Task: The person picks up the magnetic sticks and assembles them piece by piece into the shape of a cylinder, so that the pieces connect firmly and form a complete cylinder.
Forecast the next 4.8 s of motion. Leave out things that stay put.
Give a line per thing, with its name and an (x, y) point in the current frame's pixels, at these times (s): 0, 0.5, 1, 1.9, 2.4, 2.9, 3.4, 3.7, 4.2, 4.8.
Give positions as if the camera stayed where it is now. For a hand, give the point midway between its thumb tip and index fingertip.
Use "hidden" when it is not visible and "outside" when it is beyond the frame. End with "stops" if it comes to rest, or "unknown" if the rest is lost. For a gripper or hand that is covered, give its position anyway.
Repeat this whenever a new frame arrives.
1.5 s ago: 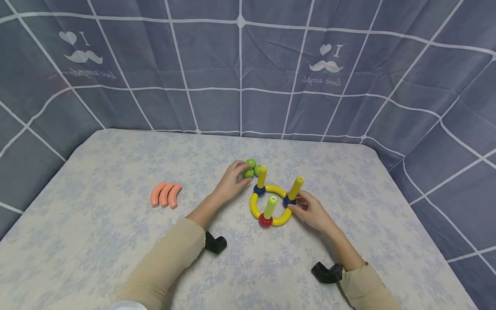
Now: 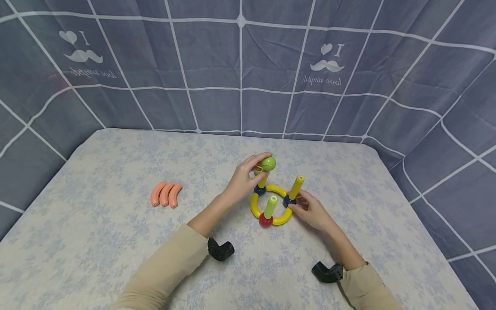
green magnetic ball: (257, 171) (257, 171) (256, 169) (253, 169) (250, 176) (271, 195) stops
left hand: (268, 164) (264, 161) (257, 167) (253, 170) (250, 177) (271, 195) (272, 197) (271, 196) (268, 204) (181, 185)
right hand: (286, 199) (287, 199) (287, 199) (287, 199) (287, 199) (287, 200) (286, 199) (293, 188) (271, 198) (270, 198)

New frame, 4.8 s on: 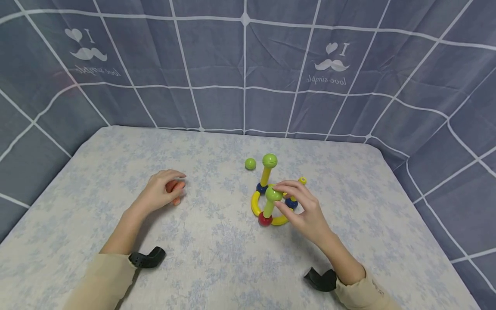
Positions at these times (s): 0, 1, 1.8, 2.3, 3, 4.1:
pink curved magnetic stick: (177, 191) (196, 181) (253, 180) (257, 180) stops
left hand: (184, 184) (197, 182) (250, 174) (254, 170) (261, 164) (259, 163)

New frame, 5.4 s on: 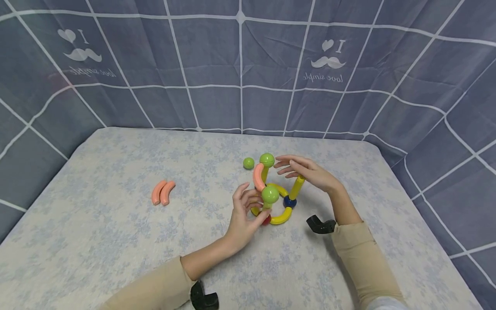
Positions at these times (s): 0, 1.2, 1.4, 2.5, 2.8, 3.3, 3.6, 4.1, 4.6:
yellow magnetic ring base with three upright sticks: (274, 205) (272, 200) (269, 199) (271, 196) stops
green magnetic ball: (267, 160) (286, 158) (289, 159) (299, 164) (298, 176) (299, 176) (299, 176) (294, 180) (294, 181)
green magnetic ball: (270, 195) (256, 175) (253, 167) (263, 154) (269, 153) (268, 153) (272, 151) (279, 150) (279, 151)
pink curved magnetic stick: (257, 177) (267, 159) (269, 156) (282, 153) (288, 159) (289, 159) (291, 159) (296, 162) (295, 163)
left hand: (258, 198) (255, 196) (251, 189) (254, 183) (255, 181) (256, 205) (257, 205) (250, 196) (244, 167)
right hand: (279, 164) (282, 195) (283, 199) (285, 192) (284, 202) (282, 204) (282, 205) (279, 209) (279, 210)

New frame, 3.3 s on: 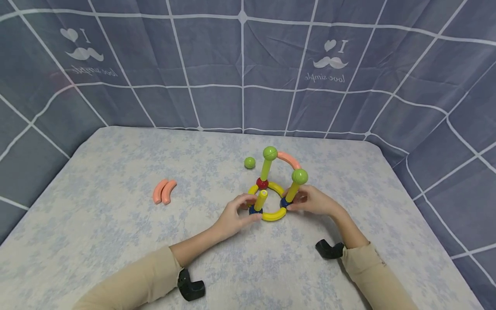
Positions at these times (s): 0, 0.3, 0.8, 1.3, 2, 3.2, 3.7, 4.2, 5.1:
green magnetic ball: (270, 153) (274, 152) (280, 151) stops
green magnetic ball: (250, 163) (250, 163) (250, 163) (250, 163) (249, 161) (254, 171) stops
left hand: (257, 205) (258, 205) (251, 196) (245, 167) (250, 160) (255, 173) (256, 173) (251, 172) (175, 180)
right hand: (283, 204) (283, 205) (280, 209) (280, 210) (280, 211) (281, 210) (280, 210) (281, 210) (298, 191)

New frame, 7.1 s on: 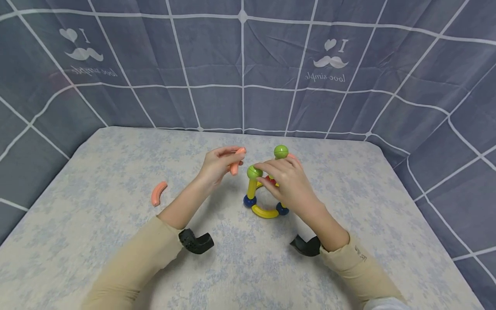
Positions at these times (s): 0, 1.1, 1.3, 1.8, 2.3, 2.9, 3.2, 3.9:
pink curved magnetic stick: (236, 159) (256, 156) (259, 156) stops
pink curved magnetic stick: (157, 193) (157, 193) (157, 193) (157, 193) (157, 193) (158, 195) (178, 195) (217, 205)
left hand: (240, 151) (258, 147) (261, 148) (264, 149) (204, 161) (161, 191) (180, 192) (218, 201)
right hand: (253, 175) (279, 148) (278, 150) (278, 150) (279, 150) (276, 154) (286, 147) (277, 178)

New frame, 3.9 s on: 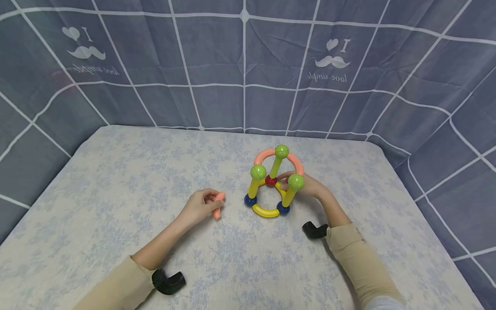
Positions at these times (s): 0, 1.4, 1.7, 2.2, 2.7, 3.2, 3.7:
pink curved magnetic stick: (218, 204) (273, 198) (276, 191) (276, 188) stops
left hand: (219, 200) (271, 193) (274, 186) (275, 185) (276, 183) (272, 184) (250, 189)
right hand: (278, 178) (294, 182) (294, 182) (294, 183) (295, 183) (295, 180) (298, 170)

